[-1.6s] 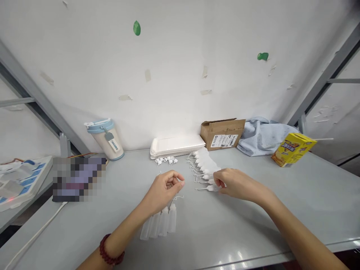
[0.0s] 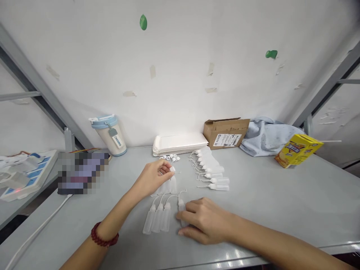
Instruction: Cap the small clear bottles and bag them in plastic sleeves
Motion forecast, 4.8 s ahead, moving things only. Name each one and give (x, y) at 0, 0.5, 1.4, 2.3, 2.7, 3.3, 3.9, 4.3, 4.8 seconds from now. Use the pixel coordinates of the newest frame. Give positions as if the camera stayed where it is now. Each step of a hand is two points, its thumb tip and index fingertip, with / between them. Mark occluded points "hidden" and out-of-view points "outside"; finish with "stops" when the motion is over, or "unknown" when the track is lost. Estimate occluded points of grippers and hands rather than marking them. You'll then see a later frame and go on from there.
small clear dropper bottle: (182, 209) (186, 194) (192, 193) (193, 187) (193, 186) (194, 187) (195, 185) (195, 183) (197, 182)
small white bottle cap: (172, 170) (179, 182) (184, 190) (186, 184) (186, 183) (187, 186) (187, 184) (187, 183) (190, 183)
left hand: (173, 173)/(172, 171) (181, 183)/(179, 185) (187, 193)/(185, 194) (188, 183)/(185, 195) (187, 179)/(183, 197) (190, 185)/(186, 195) (189, 179)/(186, 199) (191, 181)/(189, 196) (189, 186)/(190, 193)
right hand: (180, 235)/(180, 221) (189, 211)/(184, 205) (199, 194)/(201, 194) (197, 185)/(200, 185) (198, 184)/(201, 184) (197, 182)/(201, 185) (197, 184)/(196, 181) (199, 180)/(198, 187) (204, 174)/(209, 186)

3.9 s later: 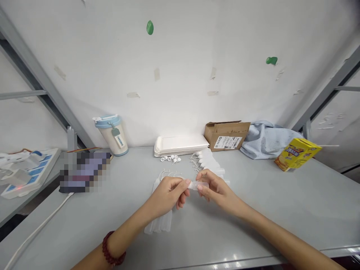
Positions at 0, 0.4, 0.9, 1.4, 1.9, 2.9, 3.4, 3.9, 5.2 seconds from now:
small clear dropper bottle: (221, 189) (221, 189) (221, 189) (221, 189) (221, 189) (219, 194) (221, 195) (226, 197) (226, 197)
small clear dropper bottle: (197, 185) (197, 183) (199, 182) (220, 173) (222, 179) (223, 183) stops
small white bottle cap: (189, 184) (189, 183) (192, 183) (214, 175) (215, 179) (217, 182) stops
left hand: (191, 180)/(188, 199) (193, 182)/(191, 196) (191, 186)/(192, 194) (175, 170)/(177, 177) (172, 169)/(173, 176) (161, 162)/(166, 162) (161, 164)/(164, 162) (159, 163)/(163, 161) (159, 162)/(166, 161)
right hand: (199, 185)/(198, 182) (201, 180)/(200, 187) (206, 175)/(211, 186) (224, 174)/(226, 173) (227, 179)/(232, 178) (232, 217)/(229, 211) (228, 200)/(232, 200) (233, 192)/(232, 182) (229, 191)/(228, 182)

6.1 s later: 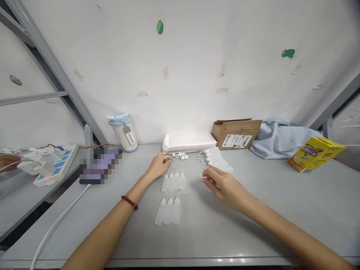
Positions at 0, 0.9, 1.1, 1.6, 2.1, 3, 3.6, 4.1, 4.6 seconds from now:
small clear dropper bottle: (183, 182) (186, 178) (187, 178) (187, 173) (186, 174) (189, 170) (191, 171) stops
small white bottle cap: (171, 159) (177, 165) (180, 167) (183, 165) (181, 167) (183, 167) (184, 170) (187, 171) (188, 172)
left hand: (170, 160)/(174, 161) (180, 164)/(176, 162) (181, 166)/(179, 164) (185, 166)/(181, 163) (184, 165)/(182, 162) (183, 167)/(184, 165) (186, 169)/(186, 176) (191, 174)/(192, 169) (189, 175)/(192, 171)
right hand: (204, 179)/(203, 180) (186, 185)/(188, 186) (188, 185)/(189, 185) (195, 180)/(191, 181) (194, 181)/(191, 183) (198, 168)/(193, 172) (198, 168)/(195, 170) (199, 162)/(197, 167) (199, 166)/(195, 171)

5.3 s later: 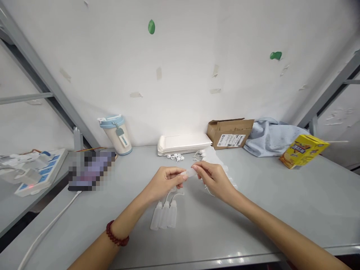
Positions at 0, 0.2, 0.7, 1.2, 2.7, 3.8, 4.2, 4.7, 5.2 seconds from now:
small clear dropper bottle: (190, 173) (191, 172) (192, 172) (192, 172) (193, 174) (225, 175) (223, 176) (224, 174) (225, 173)
small white bottle cap: (184, 174) (186, 173) (186, 174) (186, 173) (187, 175) (218, 178) stops
left hand: (188, 175)/(190, 179) (186, 173)/(185, 188) (188, 174)/(189, 184) (187, 171)/(183, 187) (189, 175)/(186, 189) (181, 167)/(180, 170) (182, 167)/(181, 173) (181, 167)/(181, 172) (177, 165)/(176, 170)
right hand: (195, 166)/(193, 174) (196, 164)/(196, 174) (196, 162)/(198, 174) (196, 167)/(193, 172) (196, 164)/(202, 177) (227, 177)/(231, 172) (228, 179)/(233, 175) (230, 178)/(231, 172) (229, 175)/(233, 170)

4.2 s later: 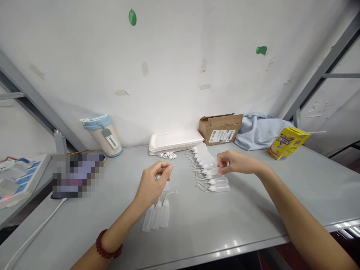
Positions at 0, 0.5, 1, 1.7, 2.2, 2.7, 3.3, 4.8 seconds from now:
small clear dropper bottle: (164, 214) (164, 214) (164, 214) (164, 214) (164, 214) (164, 214) (175, 199) (184, 176)
small white bottle cap: hidden hidden hidden hidden hidden (162, 161) (168, 162) (179, 174)
left hand: (172, 166)/(172, 172) (172, 166)/(172, 171) (168, 164)/(168, 169) (164, 160)/(166, 161) (172, 156)/(170, 158) (165, 162)/(163, 162) (170, 163)/(167, 163) (179, 174)/(180, 177)
right hand: (219, 174)/(224, 170) (222, 173)/(222, 167) (220, 170)/(224, 165) (217, 162)/(226, 162) (214, 154)/(223, 159) (178, 204)/(175, 193) (173, 213)/(173, 207) (190, 183)/(187, 184)

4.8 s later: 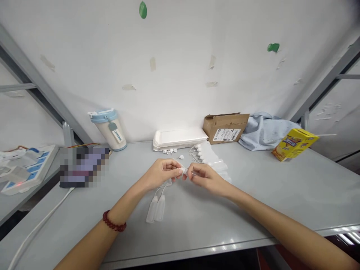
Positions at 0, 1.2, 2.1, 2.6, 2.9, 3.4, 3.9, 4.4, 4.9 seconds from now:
small clear dropper bottle: (188, 173) (190, 173) (189, 172) (189, 166) (191, 165) (191, 166) (204, 154) (217, 161) (213, 167)
small white bottle cap: (183, 170) (184, 171) (183, 171) (183, 166) (186, 166) (186, 166) (199, 155) (212, 163) (207, 169)
left hand: (184, 170)/(184, 173) (188, 172)/(189, 173) (185, 168)/(182, 178) (186, 165)/(183, 177) (188, 169)/(188, 170) (188, 165)/(187, 179) (189, 167)/(189, 173) (194, 174)/(194, 172) (197, 177)/(197, 186)
right hand: (193, 179)/(191, 180) (194, 176)/(195, 175) (189, 173)/(191, 170) (191, 166)/(190, 166) (195, 159)/(197, 165) (195, 163)/(194, 164) (207, 150)/(207, 153) (224, 164)/(226, 161) (217, 171)/(216, 166)

